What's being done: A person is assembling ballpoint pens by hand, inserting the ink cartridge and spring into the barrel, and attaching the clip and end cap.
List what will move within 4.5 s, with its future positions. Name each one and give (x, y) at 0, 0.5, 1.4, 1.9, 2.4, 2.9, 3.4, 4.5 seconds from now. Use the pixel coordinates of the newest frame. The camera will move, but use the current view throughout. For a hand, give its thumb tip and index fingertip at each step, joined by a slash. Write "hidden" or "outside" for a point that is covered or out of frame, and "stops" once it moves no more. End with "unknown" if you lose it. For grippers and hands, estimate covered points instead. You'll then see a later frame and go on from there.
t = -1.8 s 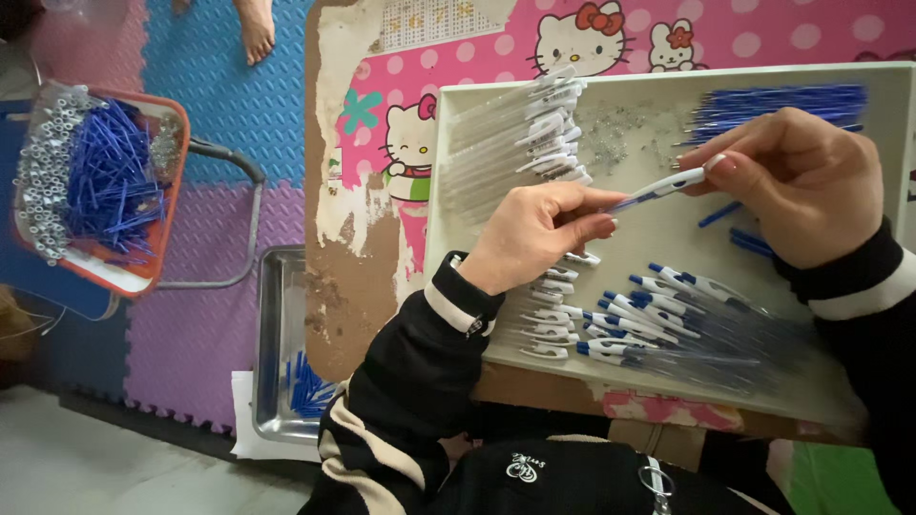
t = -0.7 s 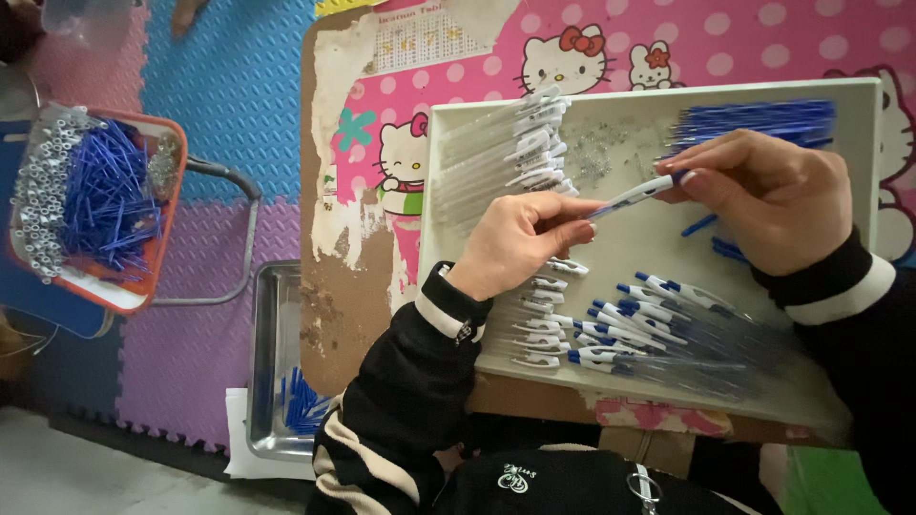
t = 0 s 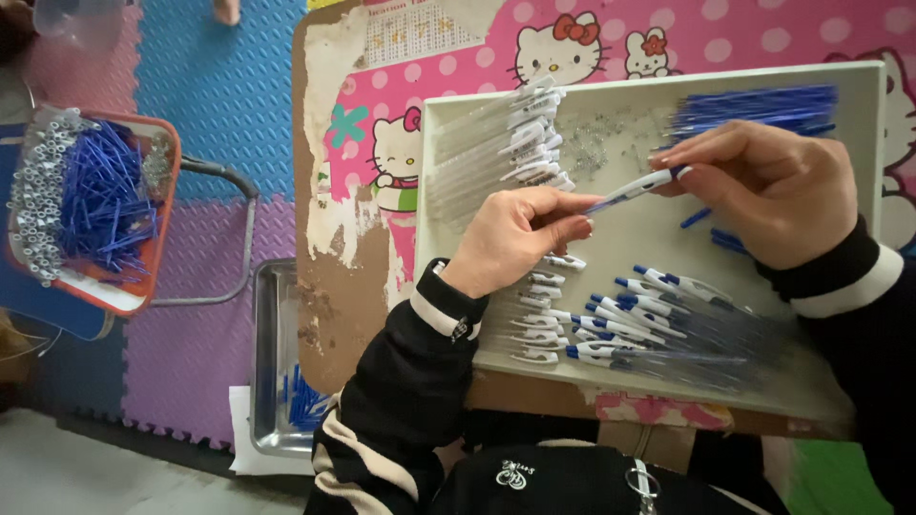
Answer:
clear pen with white clip and blue button: (610, 202) (607, 199) (612, 203) (613, 199) (615, 200) (615, 199) (611, 199) (720, 302)
left hand: (590, 228)/(601, 204) (585, 223)/(597, 202) (590, 228)/(603, 204) (589, 227)/(603, 202) (589, 228)/(602, 203) (590, 225)/(601, 201) (588, 227)/(599, 204) (571, 266)/(560, 253)
right hand: (678, 170)/(672, 168) (674, 164)/(659, 158) (677, 164)/(677, 176) (678, 158)/(672, 163) (675, 156)/(675, 165) (672, 156)/(669, 159) (670, 157)/(666, 163) (704, 294)/(697, 273)

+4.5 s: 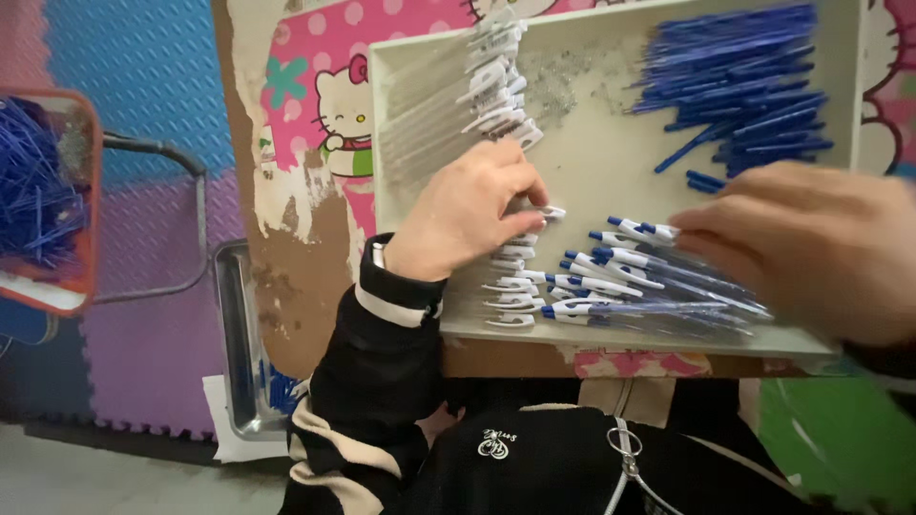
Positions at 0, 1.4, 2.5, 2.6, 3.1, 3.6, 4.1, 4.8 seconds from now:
clear pen with white clip and blue button: (701, 249) (695, 228) stops
clear pen barrel with white clip: (535, 212) (534, 158) stops
thin blue ink refill: hidden hidden (642, 98) (638, 96) (633, 100) (623, 88) (654, 98) (634, 128)
left hand: (546, 222)/(534, 210) (553, 169)/(561, 137) (550, 161)/(556, 128) (551, 162)/(557, 129) (552, 163)/(560, 132) stops
right hand: (685, 242)/(677, 220) (714, 55)/(724, 67) (620, 109)/(637, 101) (618, 107)/(633, 101) (603, 111)/(607, 84) (600, 118)/(617, 81) (617, 115)/(636, 105) (611, 140)/(622, 133)

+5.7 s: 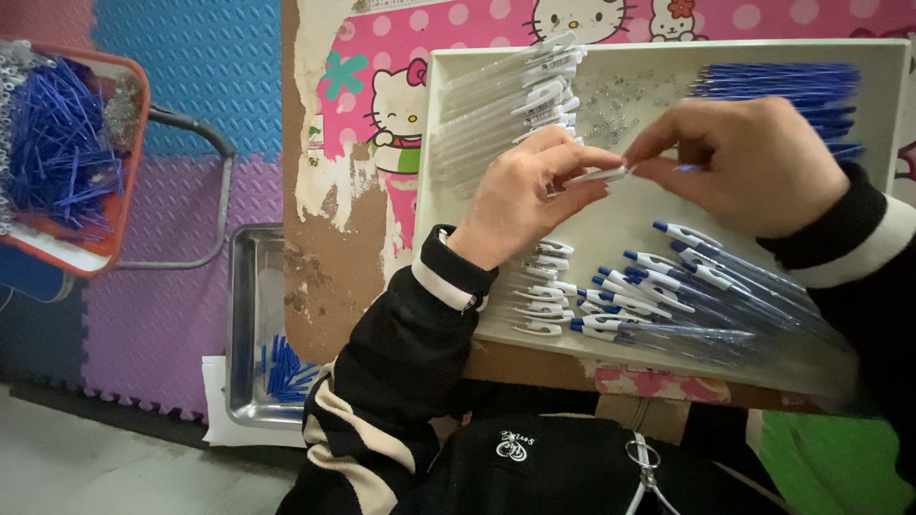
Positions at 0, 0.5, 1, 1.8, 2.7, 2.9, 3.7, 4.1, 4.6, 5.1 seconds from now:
clear pen barrel with white clip: (582, 179) (581, 178) (586, 186) (587, 184) (599, 177) (604, 178) (612, 188) (609, 178) (619, 186) (632, 174)
thin blue ink refill: (686, 167) (659, 170) hidden hidden hidden hidden hidden hidden hidden hidden
blue pen plunger: hidden hidden hidden hidden (699, 161) (683, 160) (692, 172) (684, 156) (676, 175) (706, 147)
left hand: (608, 189)/(620, 162) (608, 188)/(619, 161) (613, 196)/(621, 170) (617, 192)/(624, 166) (605, 184)/(634, 154) (612, 183)/(634, 156) (618, 193)/(641, 170) (614, 187)/(636, 154) (623, 199)/(647, 167) (618, 199)/(636, 161)
right hand: (642, 170)/(642, 162) (667, 176)/(645, 153) (655, 165)/(640, 144) (655, 186)/(641, 160) (704, 160)/(711, 158) (692, 160)/(700, 152) (660, 189)/(671, 156) (714, 142)/(712, 137) (684, 166)/(678, 165) (705, 143)/(714, 149)

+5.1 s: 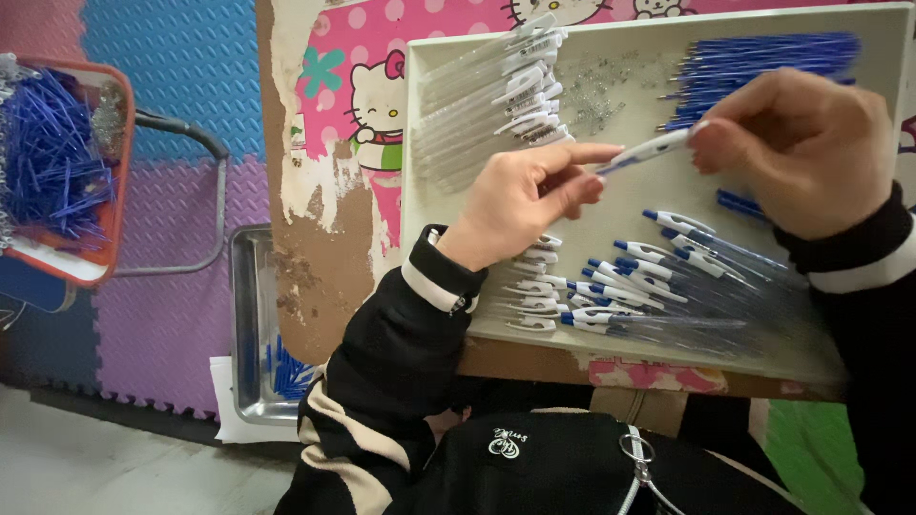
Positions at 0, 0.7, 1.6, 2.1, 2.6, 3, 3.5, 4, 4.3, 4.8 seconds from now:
clear pen barrel with white clip: (621, 162) (622, 165) (629, 163) (748, 286) stops
clear pen barrel with white clip: (538, 240) (538, 240) (538, 240) (538, 240) (530, 241) (537, 202) (550, 193) (552, 154) (548, 153) (552, 161)
blue pen plunger: (741, 202) (741, 202) (741, 202) (741, 202) (741, 202) (736, 200) (716, 171) hidden hidden hidden
blue pen plunger: (740, 209) (740, 209) (740, 209) (740, 209) (740, 209) (733, 209) (714, 178) (727, 188) stops
left hand: (600, 191)/(619, 151) (596, 189)/(610, 168) (598, 189)/(616, 167) (596, 174)/(606, 165) (540, 246)/(532, 227) (555, 202)/(539, 191) (567, 197)/(558, 186) (563, 154)/(563, 148) (562, 156)/(565, 143) (576, 168)/(576, 146)
right hand: (690, 128)/(701, 133) (698, 124)/(694, 135) (702, 125)/(701, 125) (728, 230)/(710, 206) (744, 213)/(736, 192) (757, 205)/(776, 192) (731, 163)/(760, 160) (645, 108)/(636, 104) (649, 94)/(654, 118) (633, 121)/(656, 142)

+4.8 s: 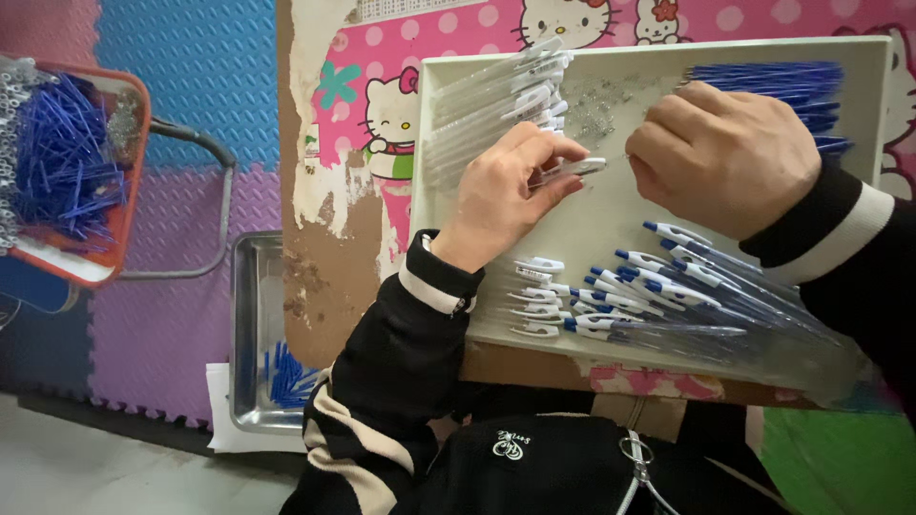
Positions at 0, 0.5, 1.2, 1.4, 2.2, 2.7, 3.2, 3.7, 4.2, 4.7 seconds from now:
clear pen barrel with white clip: (561, 172) (565, 173) (584, 183) (584, 174) (586, 167) (588, 173) (580, 164) (586, 169) (593, 171) (589, 156)
thin blue ink refill: hidden hidden hidden hidden hidden hidden (687, 137) (654, 162) (667, 166) hidden
left hand: (584, 179)/(584, 158) (591, 182)/(589, 161) (608, 197)/(613, 171) (604, 189)/(611, 163) (600, 186)/(608, 160) (596, 185)/(608, 158) (590, 173)/(605, 149) (596, 178)/(612, 158) (602, 182)/(618, 156) (599, 176)/(607, 140)
right hand: (636, 137)/(658, 157) (636, 163)/(647, 170) (718, 117)/(745, 114) (776, 85)/(786, 72) (756, 94)/(763, 100) (755, 81)/(762, 100) (721, 116)/(738, 124) (689, 147)/(686, 157) (686, 168)/(695, 163) (720, 170)/(737, 164)

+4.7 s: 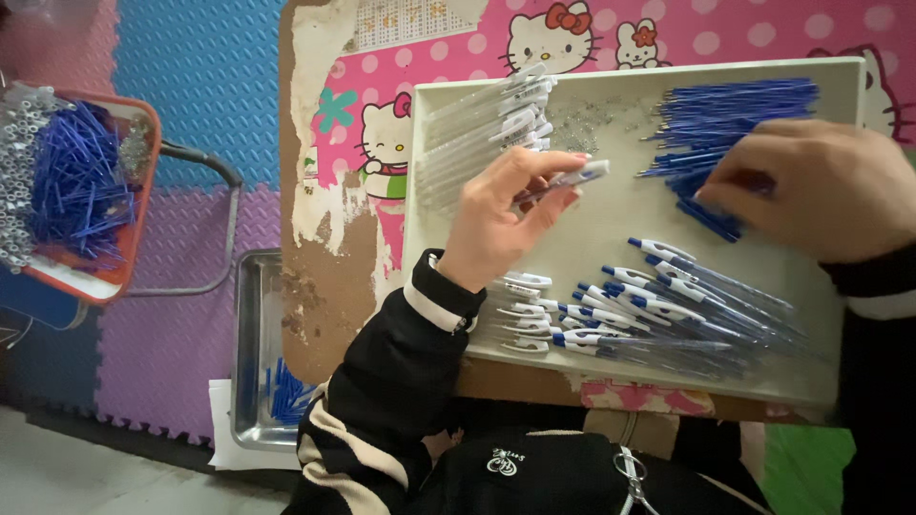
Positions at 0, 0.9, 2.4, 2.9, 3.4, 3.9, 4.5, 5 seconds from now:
clear pen barrel with white clip: (561, 180) (570, 197) (572, 199) (571, 198) (570, 199) (572, 200) (578, 206) (584, 208)
blue pen plunger: (708, 213) (663, 198) (659, 182) (653, 181) (649, 183) (650, 184) (644, 197) (644, 199)
left hand: (577, 198)/(581, 164) (584, 207)/(595, 182) (589, 213)/(592, 189) (588, 211)/(591, 191) (588, 214)/(590, 192) (590, 215)/(591, 193) (595, 220)/(600, 199) (600, 222)/(607, 201)
right hand: (699, 190)/(716, 184) (669, 193)/(668, 192) (684, 182)/(677, 173) (667, 183)/(670, 175) (665, 179)/(673, 181) (666, 167)/(672, 181) (649, 200)/(640, 191) (640, 200)/(639, 196)

